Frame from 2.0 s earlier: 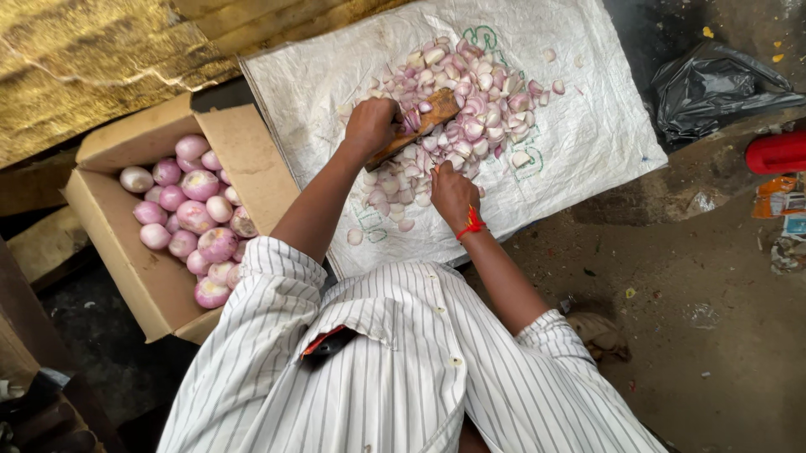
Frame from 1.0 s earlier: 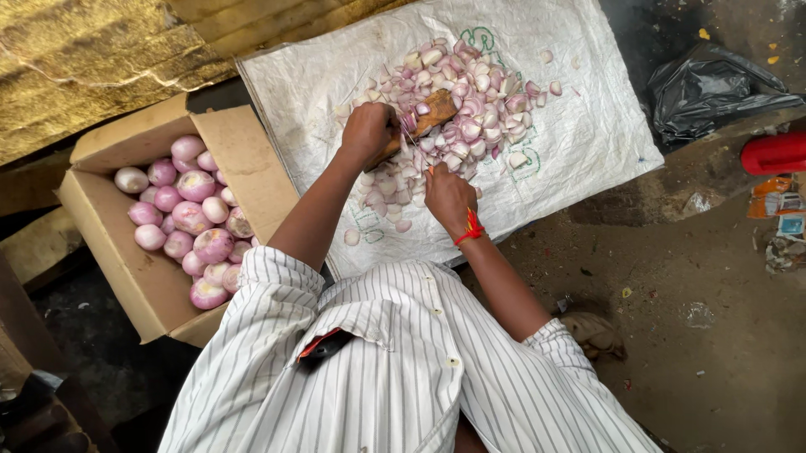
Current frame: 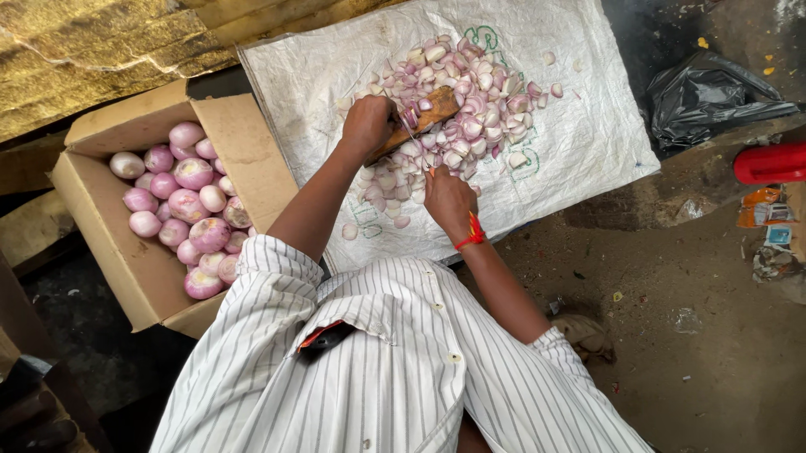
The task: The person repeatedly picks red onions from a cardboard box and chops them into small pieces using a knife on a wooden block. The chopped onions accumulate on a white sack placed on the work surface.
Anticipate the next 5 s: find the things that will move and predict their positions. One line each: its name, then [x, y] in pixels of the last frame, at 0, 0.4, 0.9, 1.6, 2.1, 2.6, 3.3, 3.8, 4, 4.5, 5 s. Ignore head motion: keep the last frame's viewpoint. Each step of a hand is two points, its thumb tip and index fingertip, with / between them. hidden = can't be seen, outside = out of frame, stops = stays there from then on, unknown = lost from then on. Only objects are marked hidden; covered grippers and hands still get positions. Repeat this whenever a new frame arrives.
knife with orange handle: [417, 147] [416, 148] [415, 150] [419, 156] hidden hidden [485, 117] [422, 138] [425, 141] [440, 155] [440, 154]
peeled pink onion: [145, 224] [145, 224] [145, 224] [145, 224] [145, 224] [145, 224] [145, 224] [145, 224] [145, 224] [183, 203] [220, 182]
left hand: [392, 124]/[394, 121] [394, 123]/[395, 120] [393, 123]/[394, 120] [259, 151]/[256, 135] [120, 222]/[114, 211] [130, 223]/[122, 213] [142, 223]/[135, 212] [138, 209]/[129, 194] [150, 212]/[140, 196] [155, 200]/[149, 184] [245, 194]/[219, 164]
right hand: [428, 179]/[440, 184] [422, 174]/[435, 178] [423, 178]/[435, 183] [424, 186]/[433, 190] [416, 181]/[426, 185] [430, 170]/[438, 173] [477, 160]/[480, 170] [436, 187]/[440, 195] [437, 186]/[441, 192] [447, 201]/[449, 217] [445, 201]/[446, 212]

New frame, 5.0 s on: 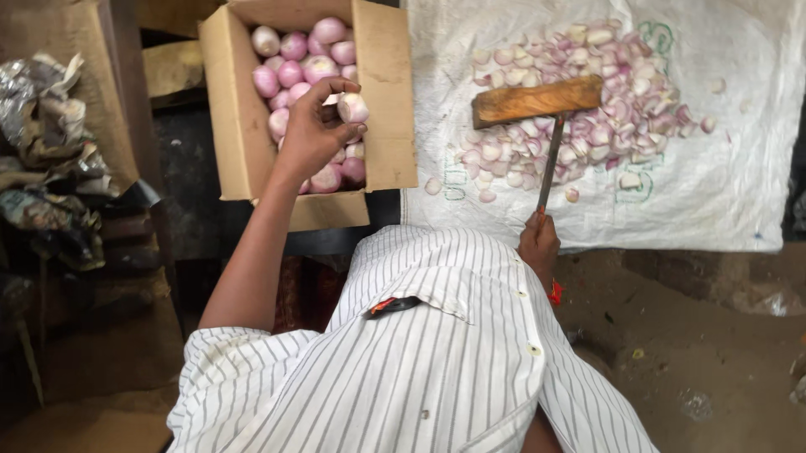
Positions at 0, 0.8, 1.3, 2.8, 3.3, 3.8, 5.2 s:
knife with orange handle: [550, 166] [577, 196] [572, 197] [535, 158] [526, 153] [539, 130] [538, 161]
peeled pink onion: [353, 108] [534, 126] [542, 124] [531, 116] [537, 123] stops
left hand: [366, 129]/[356, 90] [524, 119]/[521, 113] [535, 132]/[538, 110] [515, 121]/[521, 112] [518, 119]/[522, 111] [528, 130]/[532, 117] [521, 116]/[523, 115]
right hand: [534, 214]/[528, 225] [550, 242]/[538, 255] [548, 243]/[535, 256] [529, 197]/[534, 209] [519, 177]/[526, 190] [536, 178]/[527, 188] [530, 196]/[538, 207]

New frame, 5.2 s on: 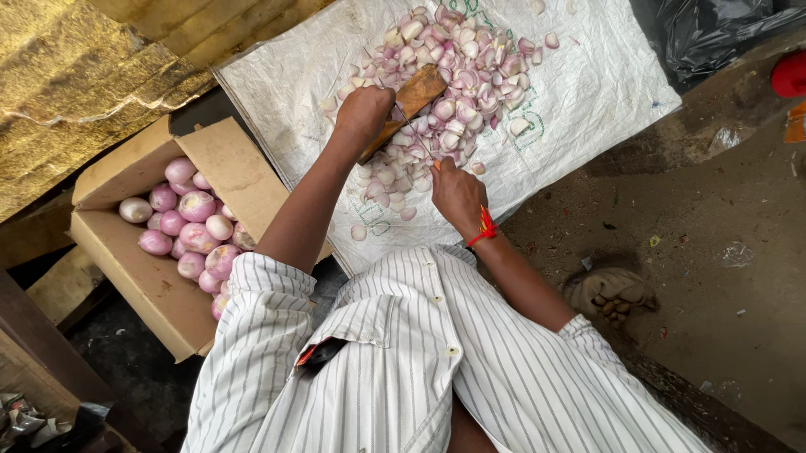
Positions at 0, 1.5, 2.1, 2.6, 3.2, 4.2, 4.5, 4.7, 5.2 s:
knife with orange handle: [419, 138] [416, 135] [416, 137] [412, 135] [412, 139] [409, 140] [407, 139] [405, 139] [382, 151]
left hand: [382, 110]/[383, 108] [382, 115]/[384, 111] [383, 118]/[384, 113] [380, 115]/[383, 114] [380, 118]/[382, 114] [378, 118]/[381, 114] [379, 115]/[381, 111] [377, 118]/[379, 114] [317, 108]/[320, 104]
right hand: [433, 171]/[446, 175] [428, 164]/[441, 168] [426, 163]/[441, 168] [428, 165]/[442, 171] [428, 170]/[442, 177] [424, 172]/[439, 177] [424, 177]/[439, 180] [423, 172]/[437, 175] [408, 180]/[421, 182]

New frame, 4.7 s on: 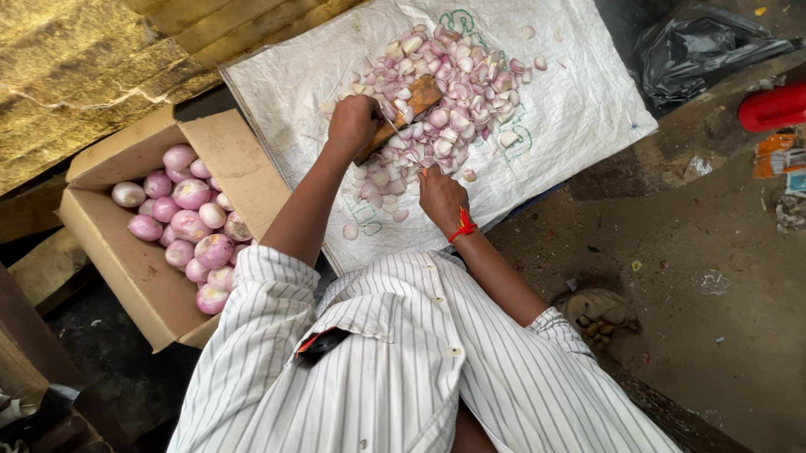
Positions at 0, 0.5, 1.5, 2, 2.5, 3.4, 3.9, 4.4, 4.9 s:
knife with orange handle: [403, 142] [380, 152] [468, 107] [489, 153] [496, 162] [506, 179] [496, 173] [428, 151] [408, 145]
peeled pink onion: [383, 112] hidden hidden hidden [409, 108] [397, 115] [390, 119] stops
left hand: [376, 120]/[378, 116] [320, 106]/[323, 102] [365, 111]/[369, 106] [436, 129]/[438, 120] [407, 118]/[406, 110] [419, 232]/[431, 218] [390, 131]/[392, 108] [386, 124]/[384, 108] [374, 120]/[378, 115]
right hand: [419, 174]/[433, 178] [404, 181]/[416, 184] [477, 153]/[487, 161] [484, 207]/[483, 216] [489, 213]/[487, 222] [488, 229]/[481, 240] [481, 226]/[478, 238] [442, 201]/[443, 206] [421, 180]/[434, 187]

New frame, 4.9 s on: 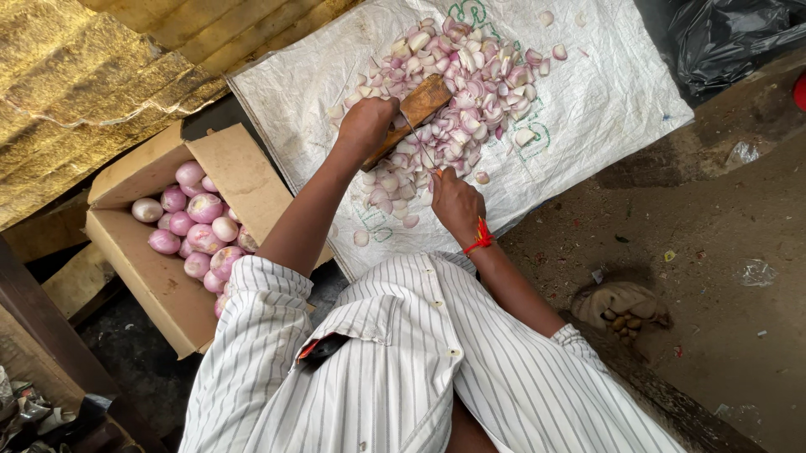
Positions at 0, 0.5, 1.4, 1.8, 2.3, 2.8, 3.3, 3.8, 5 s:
left hand: [385, 118]/[389, 113] [383, 115]/[386, 112] [386, 121]/[388, 116] [386, 122]/[388, 118] [384, 121]/[386, 117] [382, 121]/[387, 118] [386, 124]/[386, 120] [385, 123]/[387, 120] [193, 240]/[194, 226]
right hand: [433, 177]/[447, 184] [432, 174]/[447, 180] [430, 171]/[445, 178] [430, 170]/[445, 176] [429, 171]/[444, 176] [430, 173]/[444, 178] [429, 174]/[441, 177] [426, 173]/[440, 178] [440, 158]/[451, 161]

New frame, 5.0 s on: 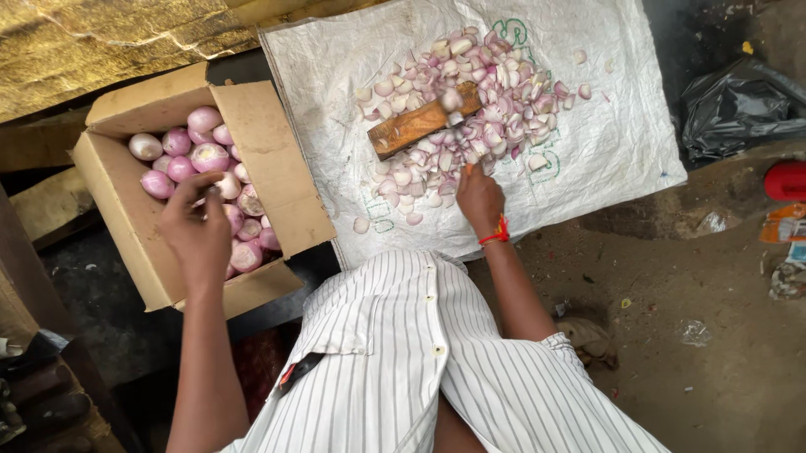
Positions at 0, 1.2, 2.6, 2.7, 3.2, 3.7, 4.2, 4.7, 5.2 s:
knife with orange handle: [458, 138] [439, 131] [494, 163] [494, 162] [493, 163] [501, 173] [500, 173] [483, 169] [451, 131]
small pale peeled onion: [228, 185] [228, 185] [228, 185] [233, 149] [245, 171] [218, 147] [366, 130] [434, 111] [437, 116]
left hand: [214, 187]/[219, 173] [169, 196]/[170, 186] [240, 167]/[234, 141] [242, 156]/[236, 133] [252, 177]/[252, 154] [229, 147]/[215, 126] [380, 147]/[372, 108] [438, 133]/[442, 102] [428, 125]/[428, 103]
right hand: [463, 168]/[472, 174] [456, 177]/[462, 181] [486, 211]/[482, 224] [484, 213]/[480, 226] [482, 211]/[477, 228] [484, 223]/[479, 234] [486, 224]/[479, 236] [477, 220]/[475, 230] [456, 182]/[460, 190]

